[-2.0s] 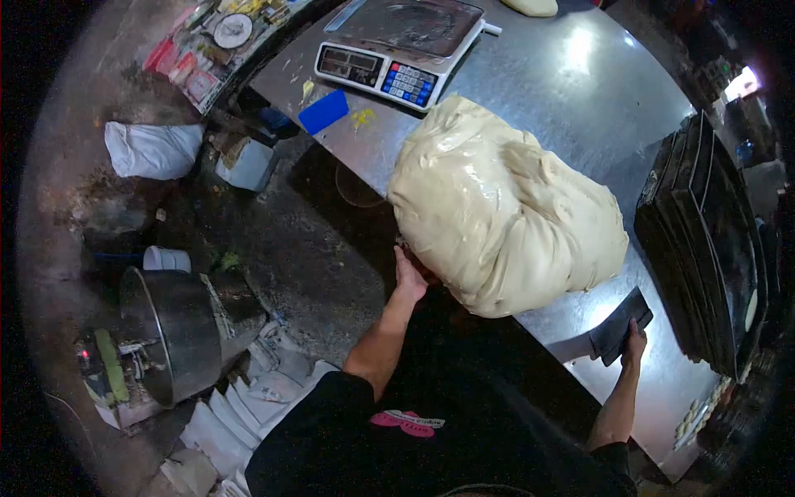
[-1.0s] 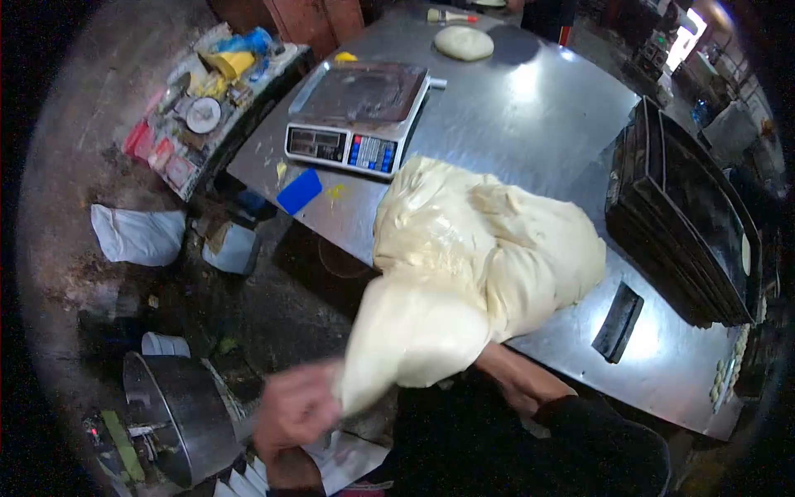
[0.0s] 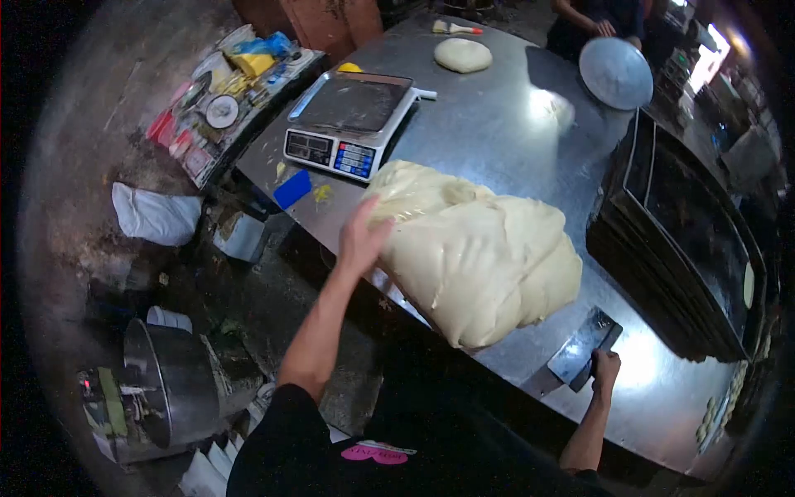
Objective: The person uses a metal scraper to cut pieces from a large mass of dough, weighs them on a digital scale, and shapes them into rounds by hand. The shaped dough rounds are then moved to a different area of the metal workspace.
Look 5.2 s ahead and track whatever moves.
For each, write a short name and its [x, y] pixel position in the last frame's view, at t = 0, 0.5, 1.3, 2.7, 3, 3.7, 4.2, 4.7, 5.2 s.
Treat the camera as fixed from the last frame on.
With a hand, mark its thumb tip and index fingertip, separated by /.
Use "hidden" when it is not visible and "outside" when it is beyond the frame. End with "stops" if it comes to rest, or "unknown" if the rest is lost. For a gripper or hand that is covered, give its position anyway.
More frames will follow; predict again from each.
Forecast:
metal dough scraper: [585, 348] [541, 311] [363, 225] [471, 230] [465, 233] [465, 233] [465, 233] [469, 230] [448, 236]
large mass of dough: [475, 255] [462, 255] [449, 254] [457, 247] stops
round dough portion: hidden hidden [373, 283] [204, 312] [289, 288] [331, 103] [352, 101] stops
left hand: [391, 220]/[380, 199] [370, 283]/[370, 258] [347, 291]/[351, 274] [191, 301]/[205, 275] [246, 280]/[273, 242] [304, 85]/[313, 81] [259, 94]/[266, 91] [298, 227]/[303, 222] [390, 204]/[389, 184]
right hand: [597, 350]/[597, 355] [542, 313]/[560, 292] [361, 229]/[364, 214] [470, 205]/[491, 178] [321, 265]/[339, 226] [328, 69]/[334, 72] [385, 71]/[395, 64] [475, 213]/[498, 221] [444, 248]/[476, 224]

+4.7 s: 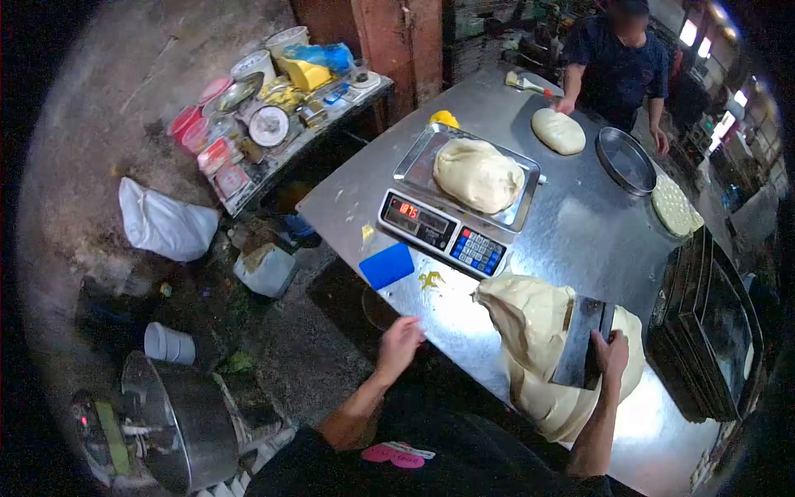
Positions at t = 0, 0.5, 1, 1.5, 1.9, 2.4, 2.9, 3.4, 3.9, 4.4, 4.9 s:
metal dough scraper: [583, 343] [587, 363] [554, 309] [479, 327] [566, 366] [595, 363] [573, 330] [503, 328] [584, 347] [589, 355] [590, 301]
left hand: [416, 328]/[418, 320] [525, 317]/[523, 293] [498, 299]/[507, 292] [508, 156]/[516, 150] [461, 193]/[460, 182] [528, 320]/[529, 295] [528, 309]/[530, 304] [518, 170]/[521, 162] [522, 270]/[526, 253] [529, 333]/[531, 305] [531, 309]/[539, 287]
right hand: [597, 334]/[610, 339] [590, 377]/[617, 359] [558, 316]/[592, 296] [487, 338]/[509, 304] [572, 375]/[601, 358] [601, 372]/[627, 356] [581, 335]/[606, 321] [513, 335]/[536, 312] [589, 357]/[610, 340] [604, 357]/[617, 340] [601, 309]/[621, 298]

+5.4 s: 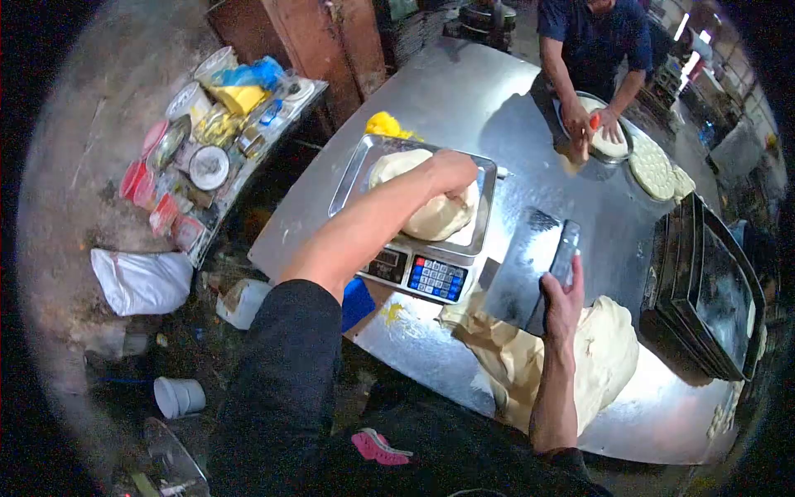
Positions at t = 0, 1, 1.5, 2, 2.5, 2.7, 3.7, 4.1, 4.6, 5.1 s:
metal dough scraper: [532, 271] [589, 356] stops
round dough portion: [425, 196] [425, 196] [425, 196] [425, 196] [416, 188] [427, 183] [555, 145] [618, 393] [608, 442] [646, 405]
left hand: [452, 194]/[456, 187] [570, 344]/[575, 316] [516, 398]/[529, 365] [507, 404]/[520, 371] [403, 258]/[404, 250] [403, 230]/[399, 229] [437, 181]/[455, 168] [637, 394]/[636, 361] [618, 444]/[612, 433] [651, 403]/[648, 389]
right hand: [548, 277]/[573, 255] [608, 357]/[623, 335] [624, 335]/[625, 330] [528, 353]/[538, 343] [396, 210]/[380, 191] [428, 153]/[424, 146] [630, 125]/[610, 90] [615, 444]/[670, 381] [626, 453]/[630, 438] [669, 391]/[672, 382]

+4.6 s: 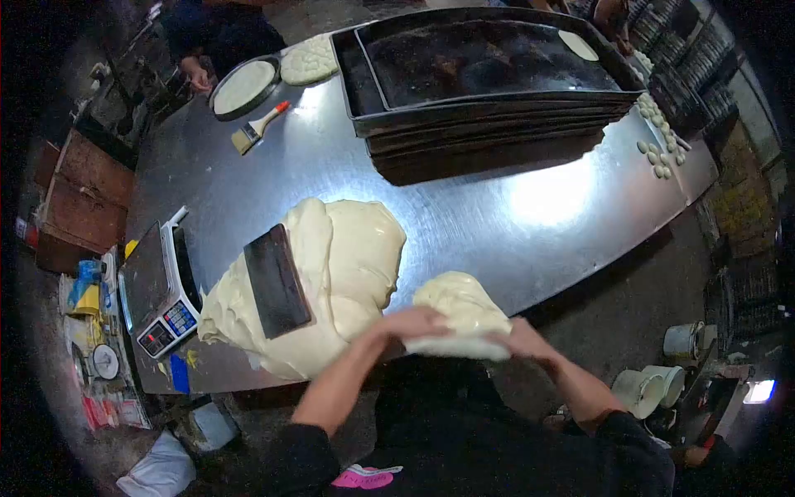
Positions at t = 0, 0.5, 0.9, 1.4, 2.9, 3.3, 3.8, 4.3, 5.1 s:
round dough portion: [460, 317] [483, 237] [488, 205] [514, 223] [503, 201] [442, 280] [470, 251] [529, 240] [521, 244]
left hand: [451, 317]/[446, 307] [458, 236]/[449, 225] [506, 244]/[479, 216] [476, 227]/[452, 220] [475, 234]/[461, 211] [372, 261]/[369, 227] [443, 255]/[446, 232] [526, 227]/[514, 201] [516, 222]/[489, 209]
right hand: [486, 315]/[490, 289] [482, 201]/[494, 185] [522, 231]/[518, 200] [557, 179]/[554, 180] [547, 189]/[511, 177] [466, 225]/[420, 241] [516, 217]/[504, 191] [522, 243]/[522, 214] [554, 221]/[556, 213]

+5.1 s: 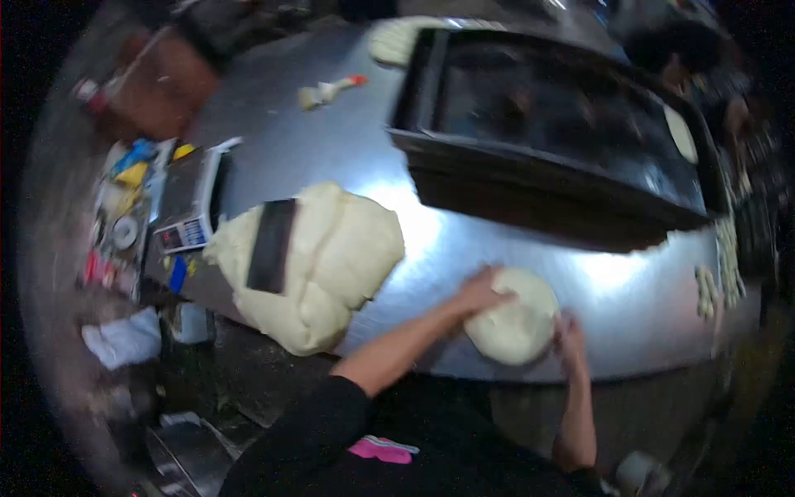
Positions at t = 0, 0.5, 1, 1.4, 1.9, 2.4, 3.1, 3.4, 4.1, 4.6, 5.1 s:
metal dough scraper: [272, 245] [272, 245] [272, 245] [277, 241] [201, 243] [264, 321] [317, 305] [300, 328] [299, 248] [299, 248] [300, 241]
large mass of dough: [308, 265] [308, 265] [308, 265] [308, 265] [306, 255] [298, 252] [309, 250] [302, 252] stops
round dough portion: [512, 316] [336, 271] [275, 57] stops
round dough portion: hidden hidden hidden hidden hidden [305, 342] [315, 344] [316, 383] [254, 343] [154, 201] [181, 182]
left hand: [514, 294]/[501, 266] [313, 248]/[312, 218] [116, 216]/[124, 196] [250, 380]/[253, 374] [262, 299]/[236, 299] [290, 351]/[289, 348] [301, 358]/[297, 339] [291, 410]/[298, 387] [207, 368]/[218, 341] [130, 212]/[137, 200] [138, 202]/[140, 205]
right hand: [555, 312]/[566, 303] [358, 270]/[377, 233] [236, 165]/[264, 161] [275, 218]/[291, 194] [198, 264]/[190, 233] [262, 326]/[255, 317] [312, 317]/[312, 303] [293, 335]/[294, 318] [257, 312]/[254, 313] [139, 183]/[147, 183] [182, 160]/[180, 140]

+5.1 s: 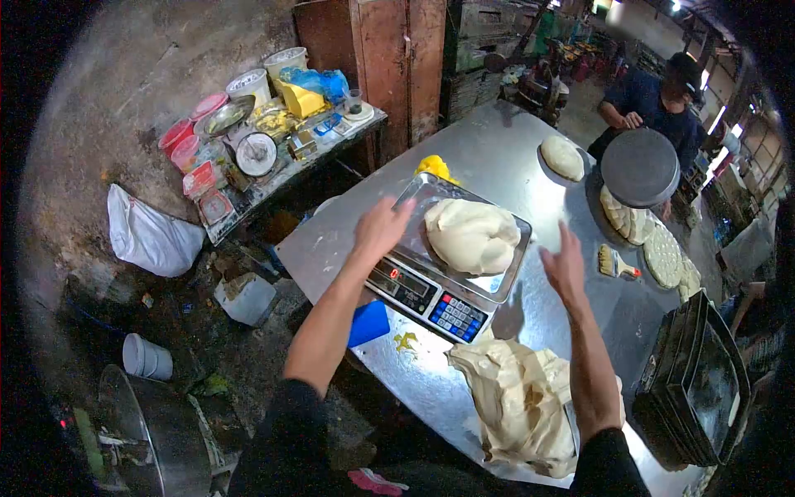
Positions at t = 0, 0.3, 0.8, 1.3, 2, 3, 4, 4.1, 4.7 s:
metal dough scraper: [582, 416] [584, 413] [584, 446] [541, 395] [553, 432] [564, 407] [563, 423] [570, 430] [584, 426]
left hand: [412, 207]/[395, 204] [446, 395]/[440, 377] [515, 411]/[517, 381] [497, 404]/[504, 392] [479, 308]/[483, 295] [539, 407]/[542, 404] [489, 270]/[494, 251] [494, 295]/[498, 273] [543, 422]/[552, 406]
right hand: [544, 248]/[559, 223] [589, 415]/[608, 403] [584, 461]/[599, 444] [548, 403]/[565, 385] [554, 443]/[571, 429] [569, 417]/[579, 405] [567, 431]/[584, 418] [575, 437]/[590, 425] [590, 438]/[600, 426]

